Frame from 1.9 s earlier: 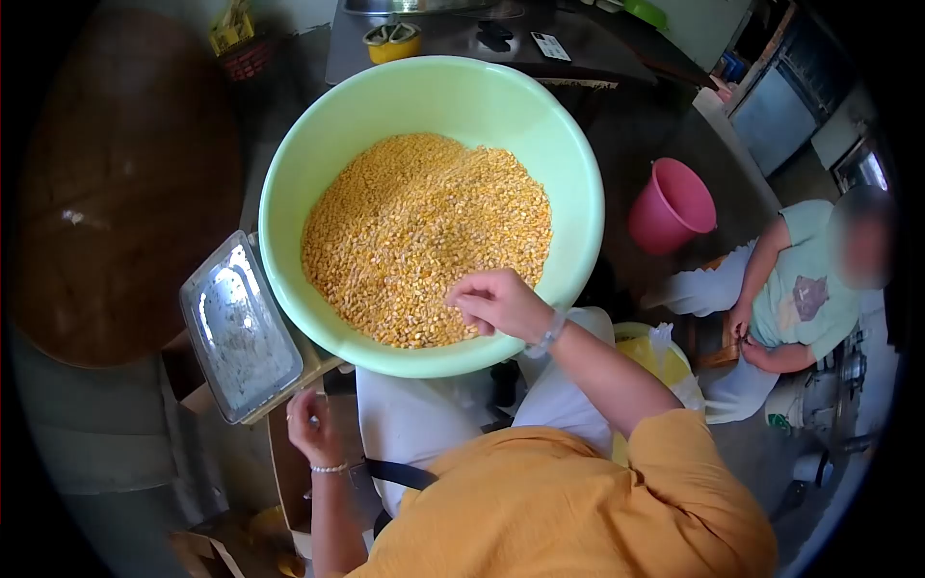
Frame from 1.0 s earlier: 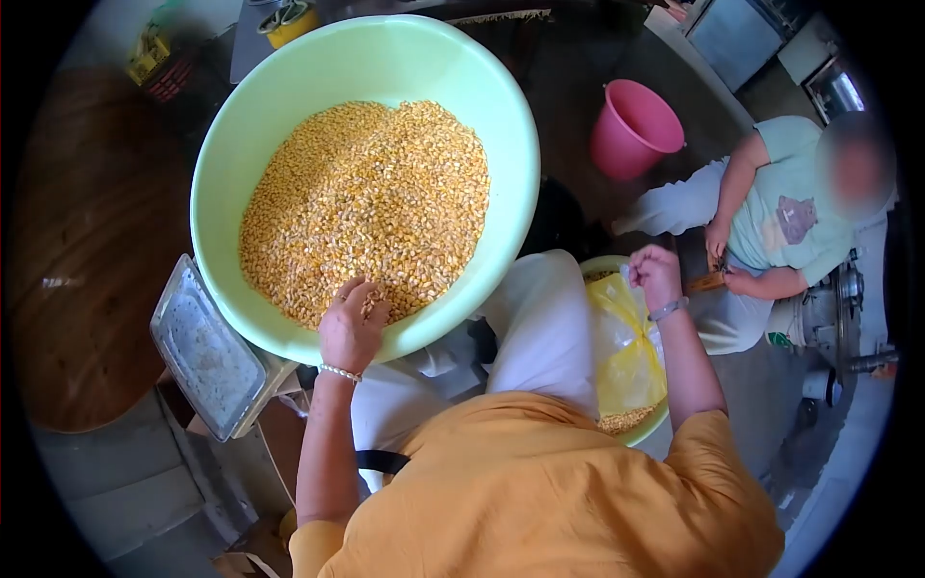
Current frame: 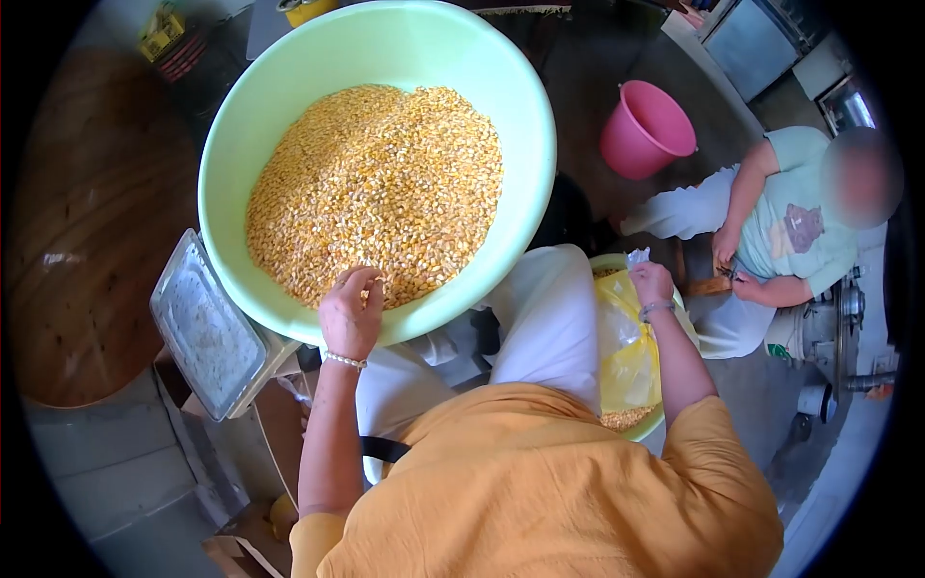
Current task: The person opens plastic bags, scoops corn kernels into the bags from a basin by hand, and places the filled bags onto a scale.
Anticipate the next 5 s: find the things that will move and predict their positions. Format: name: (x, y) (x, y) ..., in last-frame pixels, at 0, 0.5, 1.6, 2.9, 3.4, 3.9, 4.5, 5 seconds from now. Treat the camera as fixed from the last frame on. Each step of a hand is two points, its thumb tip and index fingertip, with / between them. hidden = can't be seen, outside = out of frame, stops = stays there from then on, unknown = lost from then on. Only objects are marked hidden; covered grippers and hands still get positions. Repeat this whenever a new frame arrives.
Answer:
clear plastic bag: (637, 264) (636, 269) (639, 291) (404, 236) (433, 265) (441, 245) (397, 257) (378, 261)
left hand: (374, 285)/(375, 276) (376, 285)/(377, 278) (379, 285)/(381, 279) (389, 267)/(398, 276) (408, 275)/(423, 275) (467, 299)/(446, 273) (324, 271)/(328, 276) (343, 252)/(343, 261)
right hand: (630, 272)/(637, 271) (639, 262)/(646, 260) (646, 279)/(644, 277) (473, 292)/(463, 263) (441, 319)/(434, 297) (454, 256)/(443, 257) (484, 257)/(473, 245) (392, 239)/(381, 222)

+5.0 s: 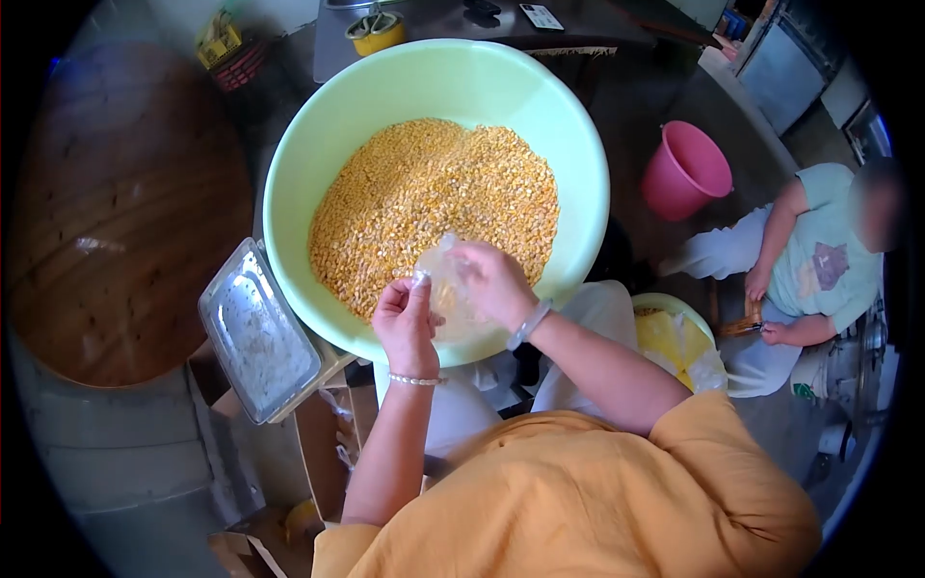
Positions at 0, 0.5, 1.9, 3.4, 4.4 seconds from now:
clear plastic bag: (451, 289) (433, 284) (397, 274) (402, 259) (401, 268)
left hand: (422, 278)/(420, 286) (368, 301)/(368, 295) (356, 292)/(356, 271) (369, 283)/(341, 254) (359, 284)/(351, 278)
right hand: (463, 271)/(453, 254) (459, 254)/(454, 241) (415, 295)/(407, 287) (570, 31)/(614, 2) (450, 234)/(464, 237)

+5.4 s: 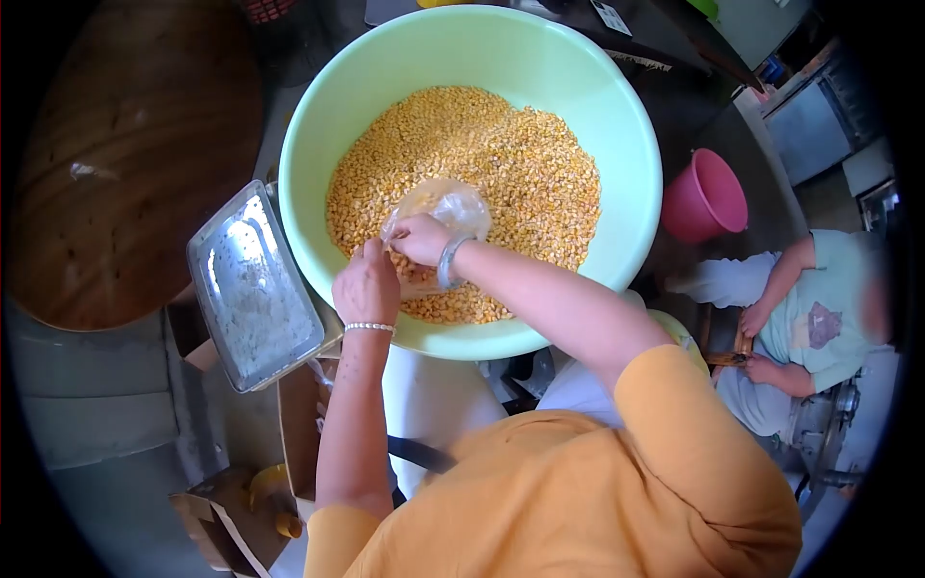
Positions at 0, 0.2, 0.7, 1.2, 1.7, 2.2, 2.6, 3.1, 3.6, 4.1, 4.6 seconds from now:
clear plastic bag: (437, 231) (435, 234) (443, 247) (444, 247) (444, 246) (438, 248) (447, 246) (445, 247) (446, 247) (441, 245) (452, 244)
right hand: (394, 241)/(389, 239) (432, 258)/(422, 261) (509, 187)/(508, 180) (498, 229)/(501, 227) (497, 166)/(498, 189) (426, 229)/(427, 239) (517, 195)/(511, 192) (495, 236)/(502, 245) (505, 182)/(508, 199) (435, 211)/(442, 218) (503, 177)/(492, 176)

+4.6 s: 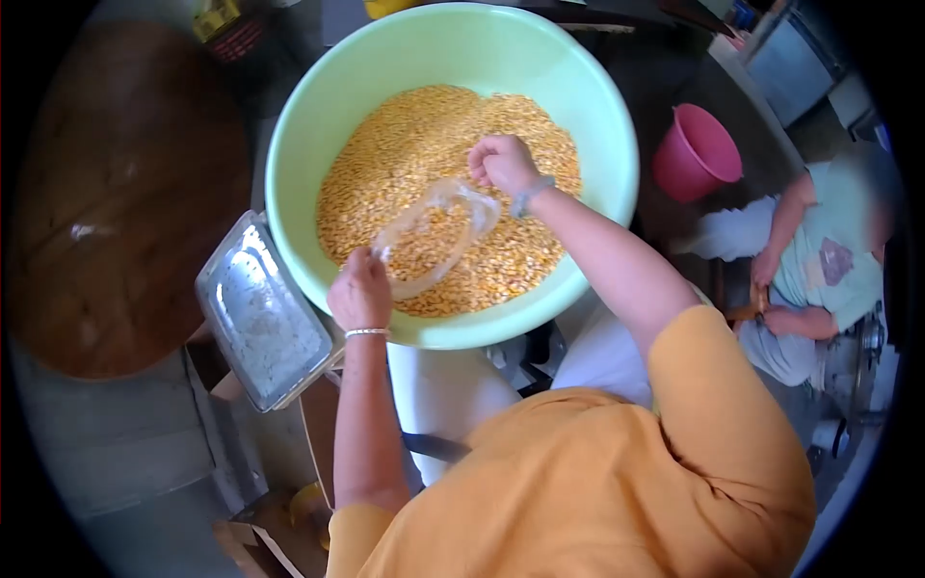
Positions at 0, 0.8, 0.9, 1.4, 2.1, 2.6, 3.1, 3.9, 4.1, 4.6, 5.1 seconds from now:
clear plastic bag: (434, 238) (427, 240) (429, 239) (418, 245) (426, 244) (433, 243) (435, 242) (419, 247) (413, 248) (429, 238) (429, 239)
left hand: (370, 257)/(368, 256) (386, 258)/(365, 254) (390, 256)/(371, 254) (370, 253)/(366, 267) (373, 257)/(366, 263) (383, 255)/(363, 249) (376, 259)/(371, 263) (371, 260)/(366, 260) (371, 260)/(366, 260) (379, 258)/(369, 259) (381, 254)/(369, 257)
right hand: (473, 166)/(463, 167) (473, 207)/(476, 215) (484, 187)/(488, 197) (394, 231)/(405, 238) (456, 272)/(452, 284) (489, 218)/(493, 215) (476, 202)/(487, 215) (385, 236)/(392, 240) (394, 236)/(388, 236) (458, 139)/(449, 137) (471, 226)/(482, 225)

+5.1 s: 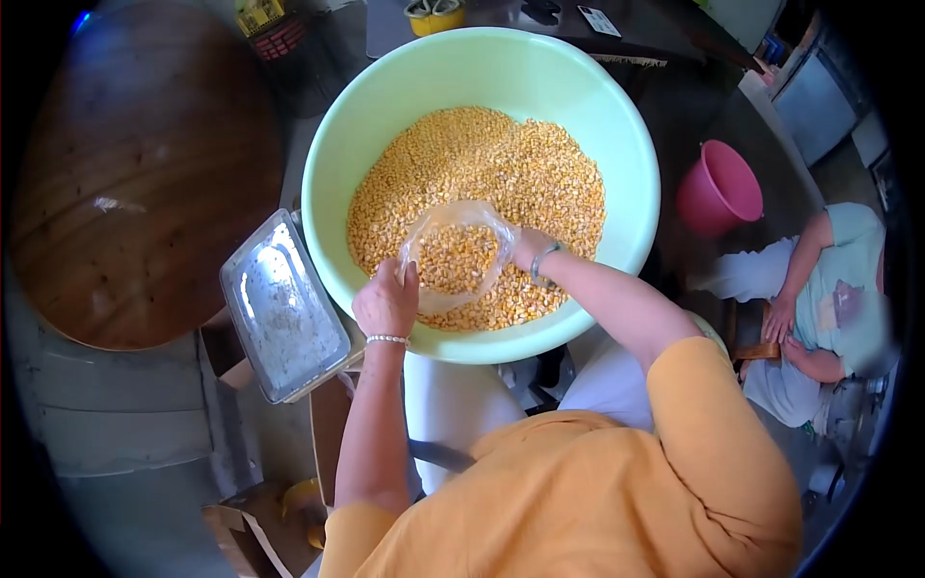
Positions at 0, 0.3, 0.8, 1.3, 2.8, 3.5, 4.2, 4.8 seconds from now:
right hand: (496, 248)/(507, 247) (502, 240)/(514, 247) (509, 195)/(511, 207) (444, 227)/(451, 226) (494, 243)/(506, 247) (403, 256)/(408, 264) (514, 183)/(506, 180) (491, 236)/(506, 243)

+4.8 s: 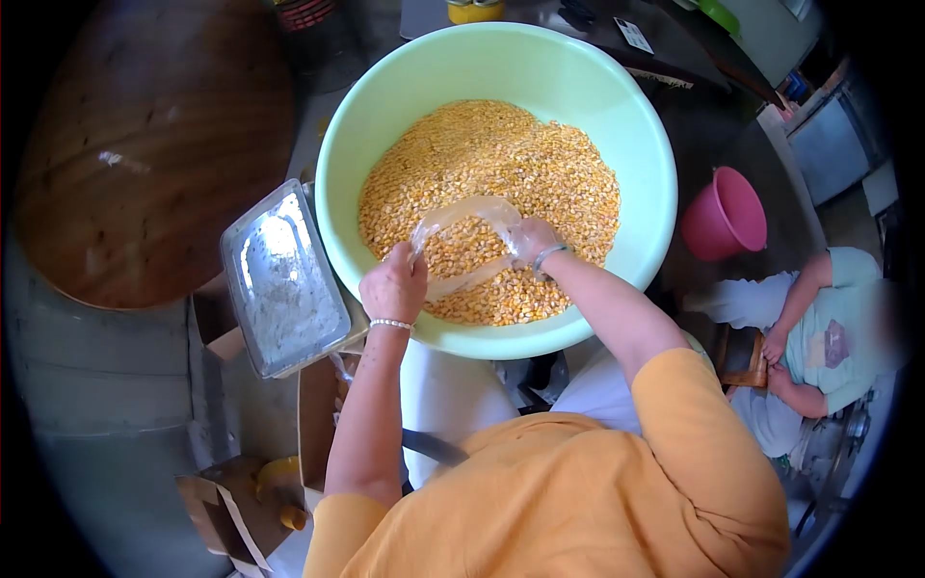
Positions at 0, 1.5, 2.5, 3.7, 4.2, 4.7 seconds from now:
right hand: (505, 232)/(518, 241) (476, 296)/(470, 289) (512, 256)/(513, 246) (453, 227)/(443, 230) (529, 237)/(530, 237) (523, 229)/(526, 237)

